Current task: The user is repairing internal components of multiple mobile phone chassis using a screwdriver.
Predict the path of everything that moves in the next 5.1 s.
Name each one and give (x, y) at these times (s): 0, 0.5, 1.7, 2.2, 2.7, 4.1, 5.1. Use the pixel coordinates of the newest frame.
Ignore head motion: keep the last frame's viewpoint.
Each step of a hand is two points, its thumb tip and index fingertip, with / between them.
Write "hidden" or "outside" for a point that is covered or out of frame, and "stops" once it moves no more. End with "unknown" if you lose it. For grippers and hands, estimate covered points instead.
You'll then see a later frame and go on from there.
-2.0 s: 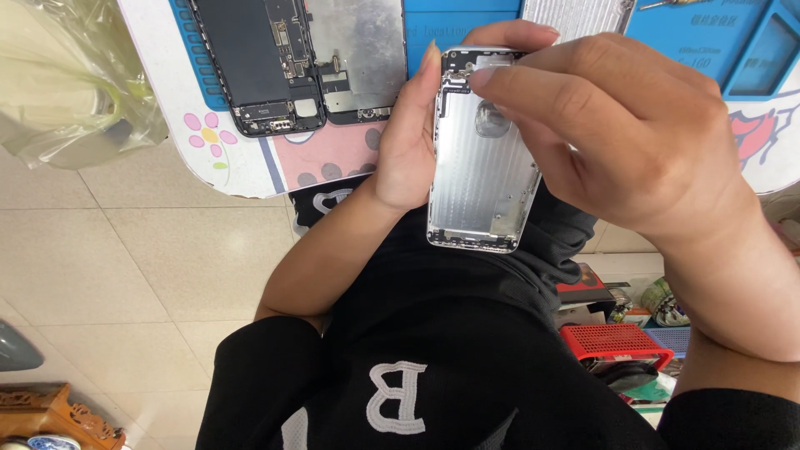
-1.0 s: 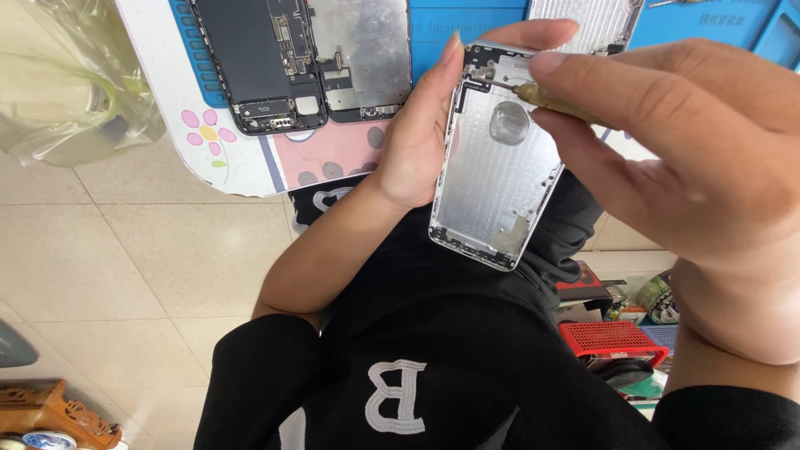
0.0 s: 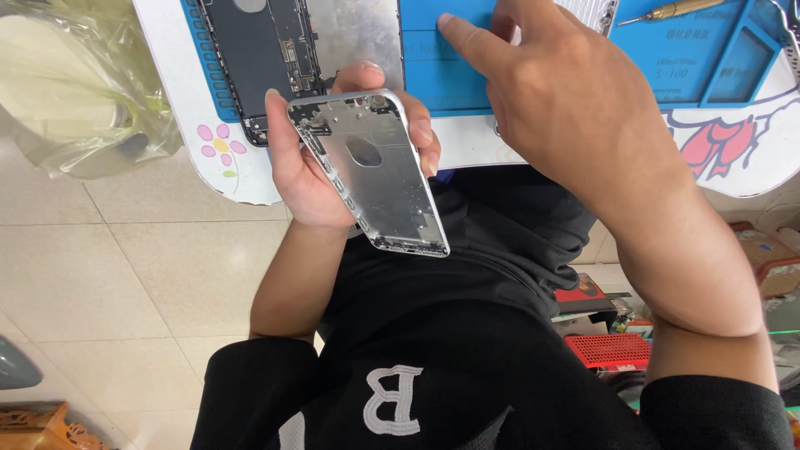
empty silver phone chassis: (375, 177) (379, 167) (462, 164) (461, 166) (460, 163) (461, 164) (458, 154)
gold precision screwdriver: (567, 62) (557, 62) (505, 138) (499, 141) (496, 138) (496, 140) (494, 119)
black L-shaped flex cable: (316, 132) (319, 122) (416, 106) (417, 108) (415, 105) (417, 105) (410, 93)
left hand: (266, 95)/(375, 79) (272, 86)/(375, 72) (378, 63)/(479, 72) (378, 64)/(477, 73) (378, 61)/(475, 73) (383, 61)/(478, 72) (378, 46)/(474, 57)
right hand: (500, 69)/(453, 22) (515, 67)/(533, 47) (512, 166)/(473, 115) (498, 156)/(464, 116) (491, 150)/(464, 113) (491, 145)/(462, 121) (485, 139)/(405, 120)

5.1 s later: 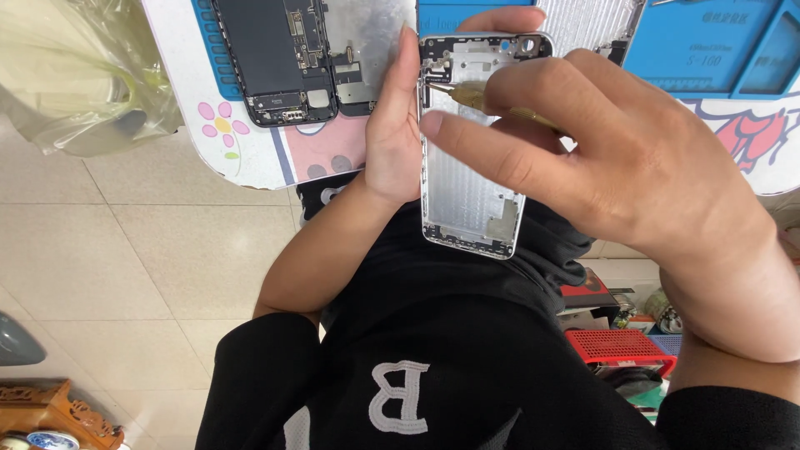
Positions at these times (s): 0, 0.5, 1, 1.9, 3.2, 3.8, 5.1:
empty silver phone chassis: (479, 148) (479, 147) (482, 146) (481, 145) (379, 129) (399, 130) (461, 137)
gold precision screwdriver: (525, 111) (549, 116) hidden hidden (615, 47) hidden (505, 156)
black L-shaped flex cable: (430, 80) hidden hidden (434, 86) (306, 80) (330, 84) (403, 89)
left hand: (397, 27)/(501, 42) (396, 30)/(500, 32) (401, 27)/(508, 44) (403, 30)/(507, 36) (249, 43)/(349, 19) (268, 44)/(380, 12) (350, 41)/(476, 10)
right hand: (512, 133)/(428, 111) (506, 127)/(434, 85) (509, 97)/(466, 76) (511, 101)/(484, 83) (601, 50)/(608, 17) (527, 42)/outside (503, 191)/(463, 148)

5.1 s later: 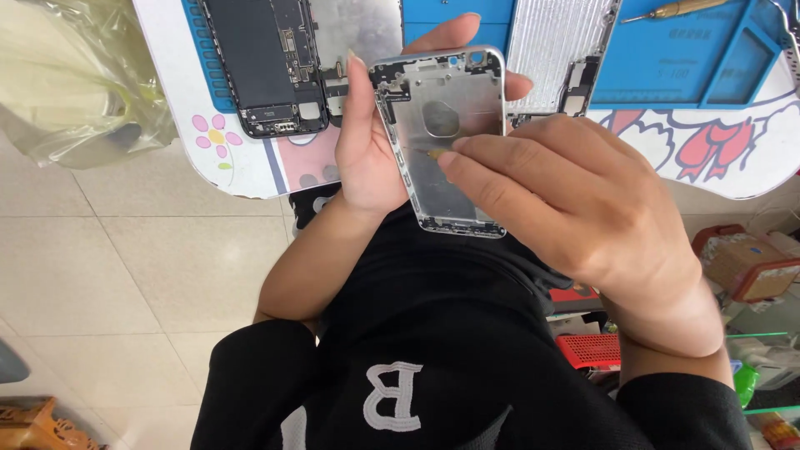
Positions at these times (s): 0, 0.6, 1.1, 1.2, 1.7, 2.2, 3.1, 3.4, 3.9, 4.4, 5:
gold precision screwdriver: (488, 164) (472, 158) (469, 157) (471, 157) (472, 155) (471, 152) (468, 147) (467, 147) (492, 146) (488, 139) (482, 148)
black L-shaped flex cable: (391, 101) (391, 102) (389, 99) (392, 100) (394, 98) (393, 90) (394, 84) (394, 84) stops
left hand: (340, 57)/(459, 29) (341, 59)/(460, 46) (340, 55)/(451, 42) (341, 55)/(451, 43) (343, 54)/(455, 48) (343, 48)/(451, 45) (344, 46)/(452, 42) (349, 48)/(452, 39) (347, 48)/(458, 35) (343, 49)/(467, 29) (349, 44)/(465, 31)
right hand: (487, 197)/(448, 157) (476, 177)/(434, 143) (480, 175)/(432, 143) (481, 177)/(435, 143) (482, 172)/(435, 140) (473, 152)/(419, 123) (465, 159)/(457, 150) (460, 155)/(448, 137) (465, 158)/(408, 130) (466, 164)/(405, 134) (468, 153)/(429, 137)

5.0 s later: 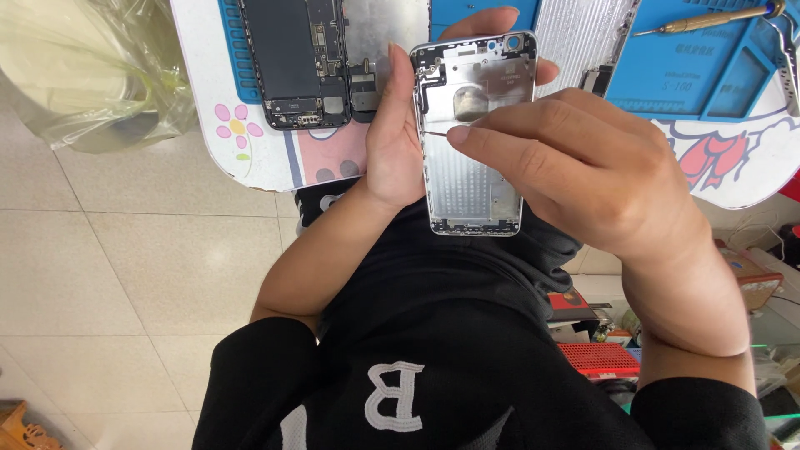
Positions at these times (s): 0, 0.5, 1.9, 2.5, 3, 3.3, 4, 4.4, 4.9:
empty silver phone chassis: (474, 135) (463, 142) (380, 127) (389, 141) (433, 211) (466, 250) (499, 261) (494, 260) (492, 260)
gold precision screwdriver: (512, 146) (624, 98) (585, 57) (731, 32) (752, 65) (750, 65) (709, 73) stops
black L-shaped flex cable: (428, 85) (417, 93) (320, 89) (332, 97) (395, 146) (438, 180) (489, 214) (528, 223) (550, 238)
left hand: (380, 43)/(493, 37) (368, 49)/(480, 38) (259, 60)/(357, 24) (273, 57)/(380, 22) (356, 90)/(484, 84) (408, 116)/(542, 133) (482, 148)/(559, 171) (484, 150)/(564, 192) (484, 154)/(559, 181)
right hand: (496, 152)/(463, 134) (614, 121)/(623, 98) (568, 58)/(535, 15) (709, 83)/(690, 56) (748, 70)/(761, 32) (741, 79)/(764, 41) (562, 237)/(562, 231) (551, 220)/(548, 207) (540, 237)/(535, 219)

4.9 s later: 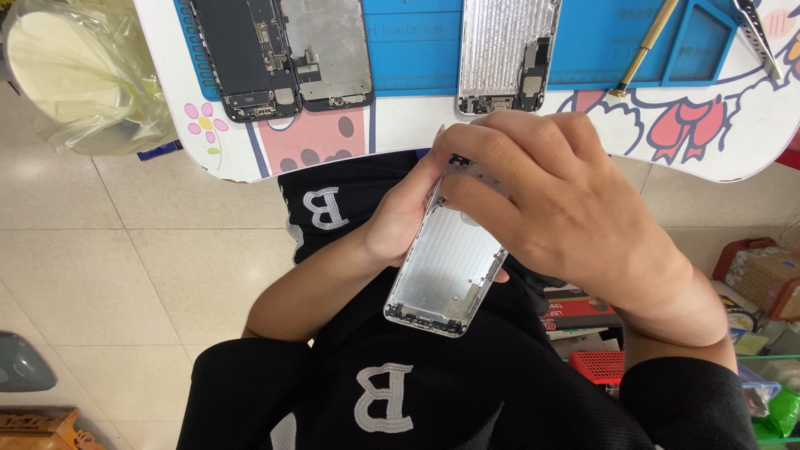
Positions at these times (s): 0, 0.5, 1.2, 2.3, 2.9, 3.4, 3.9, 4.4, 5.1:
empty silver phone chassis: (458, 244) (440, 230) (233, 85) (242, 80) stops
black L-shaped flex cable: (469, 201) (491, 214) (581, 49) (609, 51) stops
tiny metal phone component: hidden hidden hidden hidden (519, 137) (543, 207) (536, 208) (509, 181) (478, 212)
left hand: (432, 138)/(513, 159) (412, 123)/(502, 147) (211, 15)/outside (238, 43)/outside (495, 172)/(485, 110) (541, 225)/(558, 211) (524, 206)/(553, 197) (503, 192)/(519, 170) (468, 216)/(477, 207)
right hand: (469, 204)/(459, 187) (486, 205)/(498, 181) (594, 67)/(608, 59) outside (522, 141)/(512, 137) (536, 207)/(527, 200) (534, 208)/(524, 190) (509, 180)/(496, 175) (482, 202)/(462, 198)

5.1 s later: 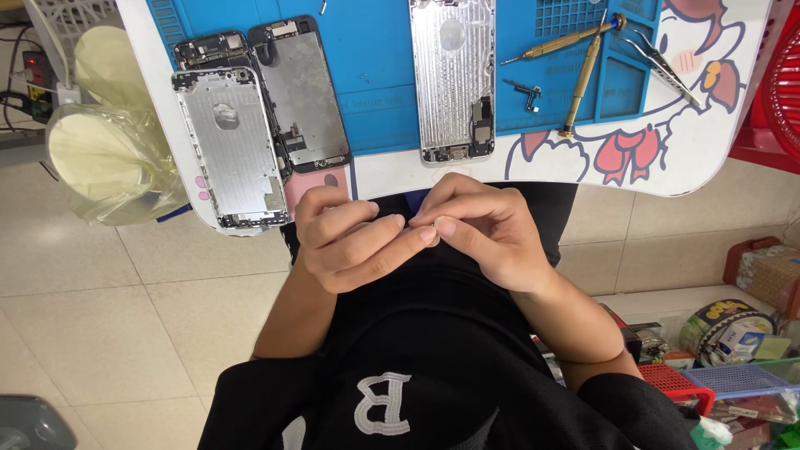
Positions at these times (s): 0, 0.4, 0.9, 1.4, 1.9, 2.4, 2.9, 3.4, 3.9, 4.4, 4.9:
tiny metal phone component: (435, 234) (429, 250) (437, 285) (441, 290) (450, 289) (444, 280) (437, 273) (456, 264) (463, 260) (485, 182) (496, 140)
left hand: (427, 238)/(429, 231) (432, 251)/(423, 243) (447, 296)/(432, 274) (453, 296)/(440, 274) (454, 297)/(445, 272) (447, 293)/(442, 270) (440, 283)/(430, 256) (458, 273)/(452, 259) (460, 269)/(460, 263) (447, 214)/(435, 177) (470, 177)/(451, 118)
right hand: (439, 224)/(421, 223) (433, 245)/(422, 234) (428, 273)/(445, 260) (431, 275)/(455, 269) (444, 272)/(464, 268) (438, 273)/(452, 264) (430, 262)/(444, 255) (461, 259)/(460, 251) (466, 259)/(464, 251) (487, 188)/(488, 180) (501, 141)/(504, 134)

